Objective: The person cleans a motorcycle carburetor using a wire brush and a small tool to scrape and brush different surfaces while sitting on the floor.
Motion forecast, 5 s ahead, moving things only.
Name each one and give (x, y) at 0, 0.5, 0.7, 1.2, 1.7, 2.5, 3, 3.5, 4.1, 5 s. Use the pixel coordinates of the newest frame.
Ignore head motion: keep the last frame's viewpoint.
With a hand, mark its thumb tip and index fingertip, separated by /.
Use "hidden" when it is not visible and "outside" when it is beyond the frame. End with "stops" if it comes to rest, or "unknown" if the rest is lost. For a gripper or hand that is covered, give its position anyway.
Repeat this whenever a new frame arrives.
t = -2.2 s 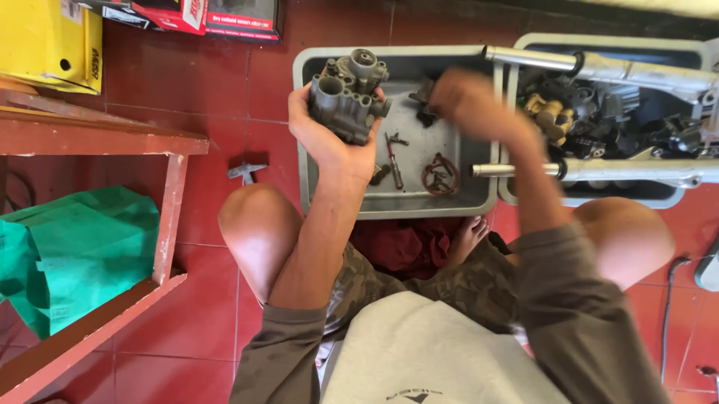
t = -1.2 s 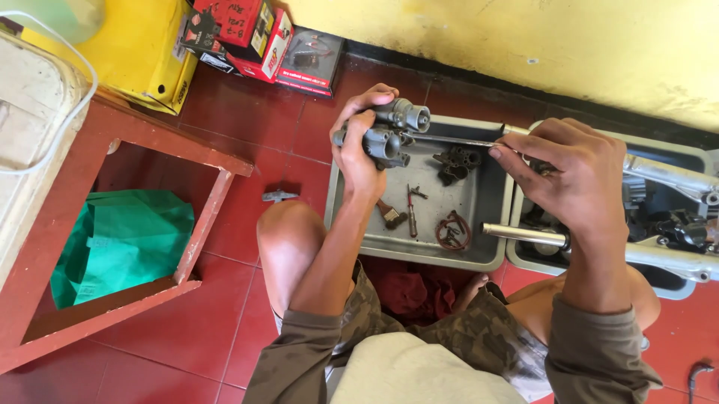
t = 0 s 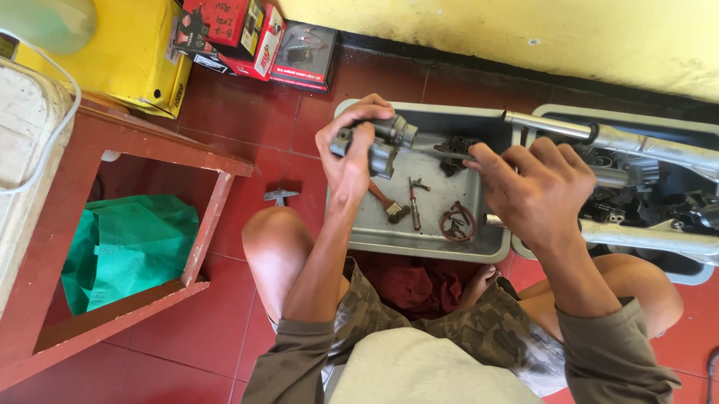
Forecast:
grey metal carburetor body: (375, 144) (404, 146) (406, 152) (396, 126) (389, 136) (396, 139) (393, 131) (395, 130) (395, 133) (413, 137)
black-handled screwdriver: (466, 157) (463, 145) (463, 152) (462, 147) (492, 106) (433, 199) (411, 233) stops
orange-handled brush: (388, 203) (388, 203) (388, 203) (388, 203) (388, 203) (428, 146) (449, 116) (454, 175) (460, 170) (455, 174)
left hand: (371, 129)/(390, 122) (377, 125)/(402, 116) (380, 130)/(406, 124) (363, 102)/(390, 87) (365, 109)/(392, 93) (367, 100)/(390, 114) (366, 96)/(398, 100) (360, 100)/(396, 99) (362, 111)/(373, 119) (395, 110)/(382, 126)
right hand: (469, 149)/(477, 156) (467, 149)/(459, 150) (465, 152)/(458, 156) (459, 156)/(458, 142) (475, 119)/(458, 132) (374, 205)/(374, 197) (417, 145)/(422, 134) (431, 149)/(427, 136) (431, 156)/(434, 143) (424, 160)/(432, 173)

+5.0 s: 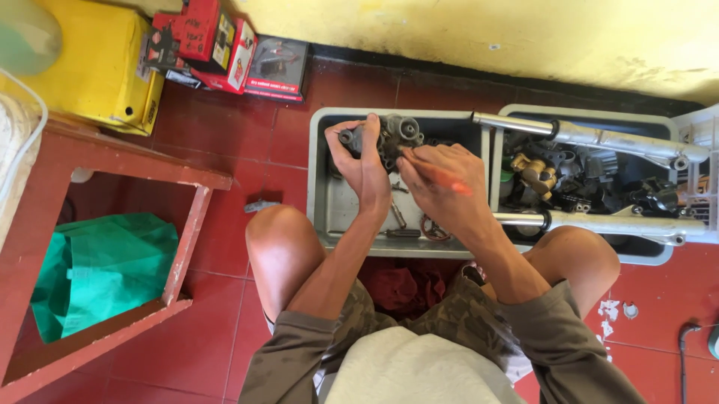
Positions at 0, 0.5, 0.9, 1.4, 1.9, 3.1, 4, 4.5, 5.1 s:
grey metal carburetor body: (388, 138) (406, 140) (384, 142) (371, 138) (367, 135) (387, 158) (408, 158) (384, 132) (399, 155)
orange-handled brush: (429, 171) (463, 172) (480, 152) (433, 181) (435, 175) (464, 171) (514, 164) (533, 137) (473, 169)
left hand: (369, 114)/(357, 129) (395, 112)/(376, 122) (358, 106)/(376, 130) (338, 107)/(359, 119) (337, 109)/(364, 111) (351, 127)/(398, 124) (402, 126)/(405, 123) (355, 104)/(372, 93) (382, 114)/(415, 111)
right hand: (400, 160)/(407, 172) (423, 163)/(427, 167) (453, 139)/(458, 113) (417, 159)/(412, 145) (424, 161)/(421, 146) (447, 168)/(442, 145) (480, 154)/(466, 146) (539, 110)/(501, 111) (452, 161)/(452, 140)

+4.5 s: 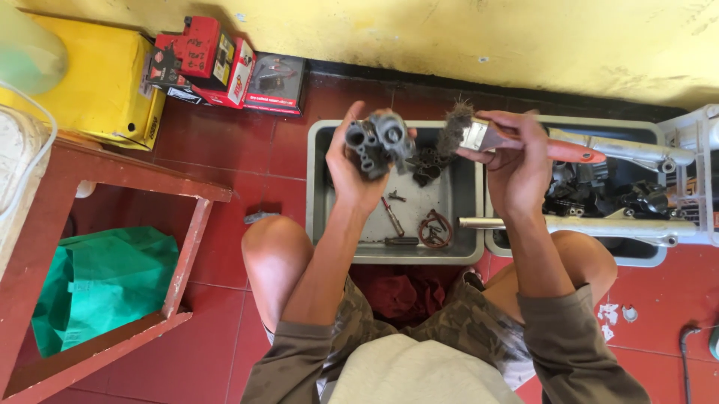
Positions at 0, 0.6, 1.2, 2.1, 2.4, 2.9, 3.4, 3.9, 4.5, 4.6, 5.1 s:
grey metal carburetor body: (377, 141) (393, 163) (403, 164) (394, 144) (389, 142) (392, 138) (390, 138) (390, 145) (406, 148) (412, 156) (420, 161)
orange-handled brush: (517, 141) (465, 173) (444, 206) (439, 184) (446, 174) (441, 182) (458, 172) (443, 173) (500, 166) (473, 174) (480, 178)
left hand: (349, 116)/(366, 105) (375, 124)/(407, 121) (382, 131)/(416, 130) (431, 161)/(395, 113) (416, 145)/(394, 116) (370, 124)/(382, 116) (358, 116)/(375, 113) (338, 127)/(381, 125) (431, 162)/(387, 113) (441, 169)/(396, 121) (450, 170)/(406, 120)
right hand: (523, 117)/(488, 119) (442, 167)/(441, 146) (426, 202)/(419, 181) (425, 171)/(419, 152) (429, 157)/(428, 140) (417, 168)/(413, 154) (437, 159)/(427, 155) (429, 160)/(421, 147) (474, 149)/(476, 124) (451, 164)/(452, 139) (459, 162)/(457, 145)

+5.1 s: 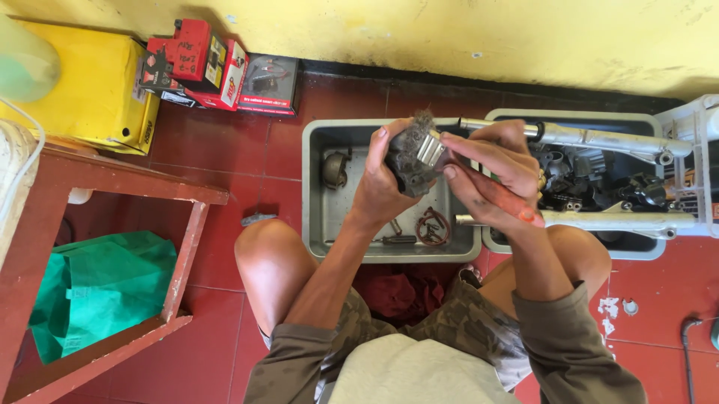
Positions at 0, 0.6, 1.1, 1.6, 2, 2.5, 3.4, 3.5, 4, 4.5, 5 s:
grey metal carburetor body: (412, 160) (399, 151) (408, 156) (365, 138) (368, 136) (360, 157) (477, 173) (512, 177) (606, 170) hidden hidden
orange-handled brush: (472, 176) (491, 163) (503, 148) (479, 151) (458, 146) (404, 185) (385, 222) stops
left hand: (442, 168)/(396, 119) (431, 160)/(366, 119) (439, 170)/(375, 125) (376, 134)/(360, 108) (360, 123)/(368, 119) (334, 153)/(363, 135) (471, 169)/(469, 181) (497, 170)/(526, 174) (598, 165)/(597, 170) (547, 182)/(553, 176) (423, 148)/(425, 145)
right hand: (450, 161)/(447, 143) (471, 142)/(471, 120) (475, 128)/(476, 107) (450, 137)/(448, 110) (434, 122)/(420, 140) (406, 152)/(398, 168) (450, 204)/(488, 124) (484, 200)/(506, 146) (580, 174)/(611, 158) (578, 174)/(597, 169) (451, 149)/(448, 131)

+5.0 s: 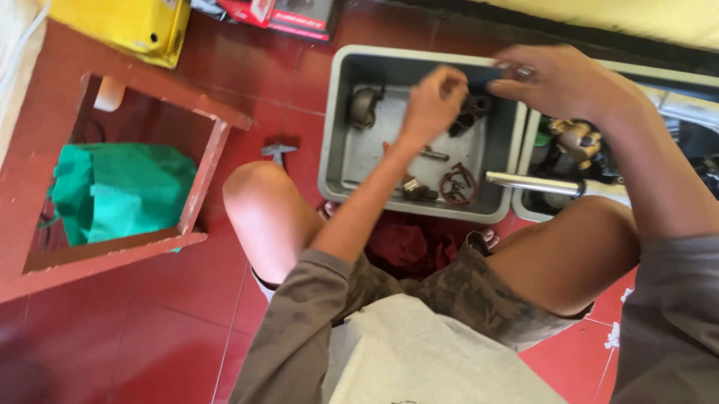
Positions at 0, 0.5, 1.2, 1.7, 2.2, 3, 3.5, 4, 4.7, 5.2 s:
orange-handled brush: (404, 176) (404, 176) (404, 176) (404, 176) (404, 176) (415, 174) (464, 93) (441, 78) (403, 129) (415, 140)
dark rounded metal part: (364, 108) (371, 97) (394, 120) (390, 122) (394, 118) (393, 128) (412, 117) (396, 116) (388, 109) (394, 113)
left hand: (462, 88)/(465, 84) (374, 103)/(369, 90) (381, 115)/(374, 113) (370, 115)/(385, 124) (374, 104)/(383, 116) (364, 108)/(394, 109) (378, 96)/(417, 97) (361, 95)/(398, 88) (373, 102)/(391, 83) (387, 113)/(392, 93)
right hand: (494, 86)/(494, 67) (377, 113)/(372, 103) (387, 121)/(390, 123) (382, 125)/(387, 131) (387, 136)/(385, 124) (399, 154)/(404, 159) (411, 88)/(411, 83) (425, 93)/(412, 96) (370, 130)/(382, 163) (391, 119)/(385, 140)

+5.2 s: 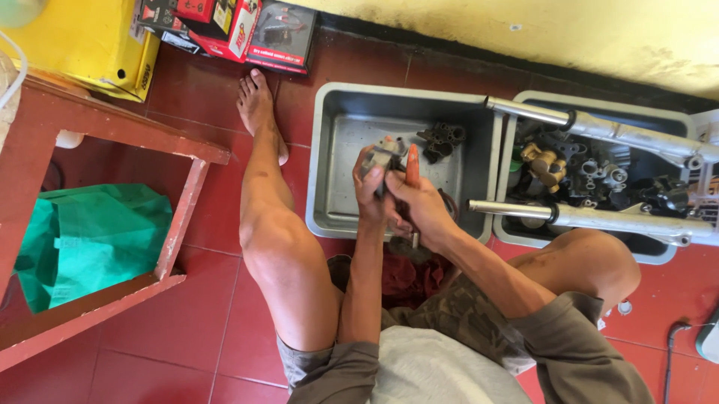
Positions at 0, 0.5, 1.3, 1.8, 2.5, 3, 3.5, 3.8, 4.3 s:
orange-handled brush: (412, 196) (409, 194) (421, 189) (425, 187) (502, 117) (483, 160) (447, 158) (458, 152) (443, 155)
dark rounded metal part: (384, 162) (382, 160) (400, 161) (398, 163) (390, 158) (384, 173) (407, 174) (422, 180) (417, 192)
left hand: (380, 166)/(383, 145) (363, 163)/(375, 130) (386, 145)/(393, 133) (374, 150)/(388, 137) (353, 157)/(362, 141) (355, 161)/(372, 141) (386, 160)/(400, 138) (425, 193)/(423, 141) (411, 199)/(406, 157)
right hand: (386, 175)/(381, 195) (380, 176)/(373, 184) (388, 177)/(390, 171) (393, 174)/(407, 177) (551, 111)/(482, 122) (491, 142)/(461, 157) (459, 144)/(438, 163) (484, 145)/(459, 165) (458, 164)/(453, 172)

